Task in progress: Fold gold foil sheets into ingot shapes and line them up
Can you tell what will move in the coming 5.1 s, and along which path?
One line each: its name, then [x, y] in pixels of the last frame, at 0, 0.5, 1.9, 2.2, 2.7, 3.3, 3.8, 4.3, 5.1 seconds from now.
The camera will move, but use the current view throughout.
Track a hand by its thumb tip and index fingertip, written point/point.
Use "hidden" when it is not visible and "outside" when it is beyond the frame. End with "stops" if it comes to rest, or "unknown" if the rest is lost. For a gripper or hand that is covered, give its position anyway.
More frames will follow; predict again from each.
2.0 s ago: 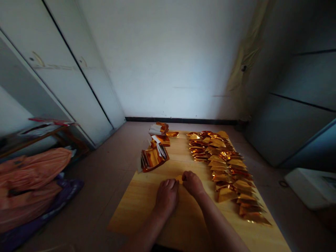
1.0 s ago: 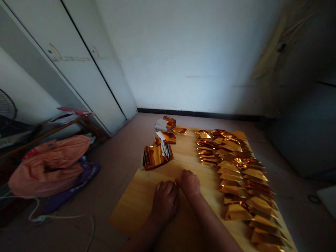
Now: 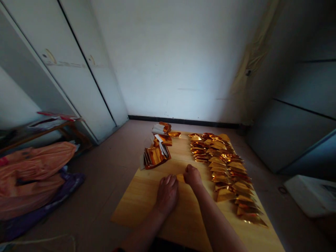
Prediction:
gold foil sheet: [180, 178] [182, 177] [187, 180] [188, 180] [184, 174] [181, 172] [180, 173] [181, 173] [183, 172]
left hand: [175, 187]/[179, 182] [179, 184]/[183, 181] [182, 182]/[186, 178] [182, 182]/[186, 177] [183, 178]/[185, 175] [175, 178]/[179, 179] [173, 180]/[178, 178] [173, 180]/[178, 179] [180, 173]/[180, 173]
right hand: [188, 173]/[186, 172] [188, 176]/[187, 174] [192, 181]/[190, 184] [194, 185]/[192, 189] [188, 173]/[185, 174] [188, 176]/[185, 174] [179, 174]/[185, 171] [189, 177]/[187, 174] [189, 177]/[186, 176]

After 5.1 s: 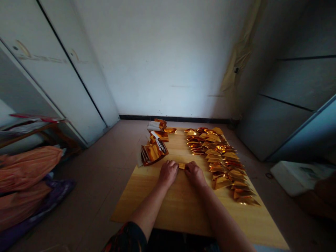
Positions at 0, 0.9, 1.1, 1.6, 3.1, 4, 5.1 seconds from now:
gold foil sheet: [182, 166] [181, 168] [181, 169] [181, 168] [181, 167] [181, 165] [188, 157]
left hand: [178, 167]/[179, 167] [176, 168]/[177, 168] [176, 167]/[177, 169] [174, 168]/[177, 169] [172, 167]/[176, 163] [171, 164]/[173, 163] [181, 158]/[181, 158]
right hand: [187, 169]/[185, 169] [187, 168]/[186, 170] [187, 168]/[186, 170] [188, 168]/[187, 170] [189, 168]/[188, 169] [191, 168]/[190, 165] [192, 181]/[189, 180]

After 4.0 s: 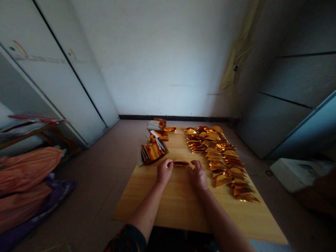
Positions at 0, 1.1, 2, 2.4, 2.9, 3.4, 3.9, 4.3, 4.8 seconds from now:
gold foil sheet: [181, 164] [187, 156] [196, 140] [197, 139] [197, 139] hidden hidden hidden hidden
left hand: [171, 163]/[173, 162] [181, 157]/[181, 157] [191, 140]/[193, 139] [192, 140]/[193, 139] [192, 139]/[191, 136] [163, 151]/[164, 151] [160, 151]/[161, 147] [159, 148]/[161, 148] [161, 149]/[161, 151]
right hand: [190, 166]/[190, 163] [192, 179]/[189, 179] [193, 181]/[190, 181] [193, 181]/[191, 182] [193, 181]/[190, 182] [192, 178]/[191, 180] stops

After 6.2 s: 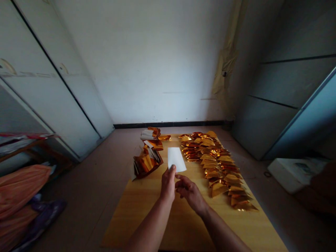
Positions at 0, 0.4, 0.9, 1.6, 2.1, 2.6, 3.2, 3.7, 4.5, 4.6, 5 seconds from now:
gold foil sheet with white back: [176, 159] [178, 173] [178, 190] [180, 191] [178, 181] [180, 183] [179, 184] stops
left hand: [175, 166]/[178, 168] [179, 185]/[182, 182] [166, 193]/[167, 179] [177, 204]/[180, 196] [175, 184]/[171, 168] [177, 187]/[176, 179] [178, 187]/[176, 179] [177, 190]/[176, 178] [170, 191]/[175, 179] [167, 191]/[175, 179] [171, 194]/[176, 179]
right hand: [179, 192]/[175, 180] [189, 169]/[189, 163] [183, 179]/[183, 170] [188, 208]/[183, 190] [187, 180]/[187, 179] [187, 182]/[186, 181] [186, 182]/[186, 183] [183, 189]/[186, 182] [192, 188]/[187, 187] stops

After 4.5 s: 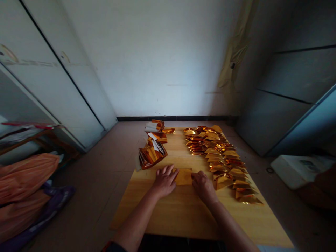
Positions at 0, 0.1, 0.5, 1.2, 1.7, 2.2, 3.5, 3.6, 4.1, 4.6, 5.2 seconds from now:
gold foil sheet with white back: [183, 176] [183, 176] [182, 177] [182, 171] stops
left hand: [174, 182]/[179, 170] [171, 182]/[179, 171] [175, 184]/[180, 171] [176, 174]/[178, 176] [174, 169]/[178, 168] [174, 168]/[175, 164] [177, 171]/[176, 172] [177, 172]/[176, 172] [177, 173]/[177, 168] [172, 173]/[176, 168] [174, 170]/[176, 168]
right hand: [196, 180]/[191, 178] [196, 180]/[191, 179] [195, 180]/[191, 178] [190, 176]/[186, 175] [190, 171]/[191, 171] [189, 168]/[191, 169] [185, 171]/[186, 170] [184, 172]/[186, 170] [189, 173]/[187, 171] [193, 172]/[190, 168] [194, 172]/[190, 168]

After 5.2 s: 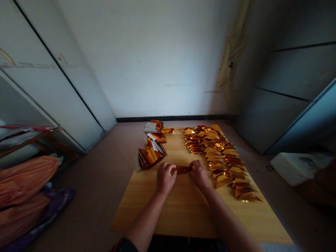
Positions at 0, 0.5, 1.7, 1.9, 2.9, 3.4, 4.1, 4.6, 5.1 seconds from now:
left hand: [174, 170]/[176, 168] [176, 174]/[178, 175] [176, 170]/[176, 172] [175, 171]/[176, 171] [177, 173]/[180, 175] [178, 177]/[181, 175] [183, 173]/[179, 174] [175, 173]/[179, 172] [177, 174]/[178, 171]
right hand: [194, 172]/[190, 168] [193, 174]/[188, 169] [191, 169]/[191, 171] [192, 169]/[192, 171] [191, 169]/[190, 171] [186, 173]/[189, 170] [195, 173]/[191, 171] stops

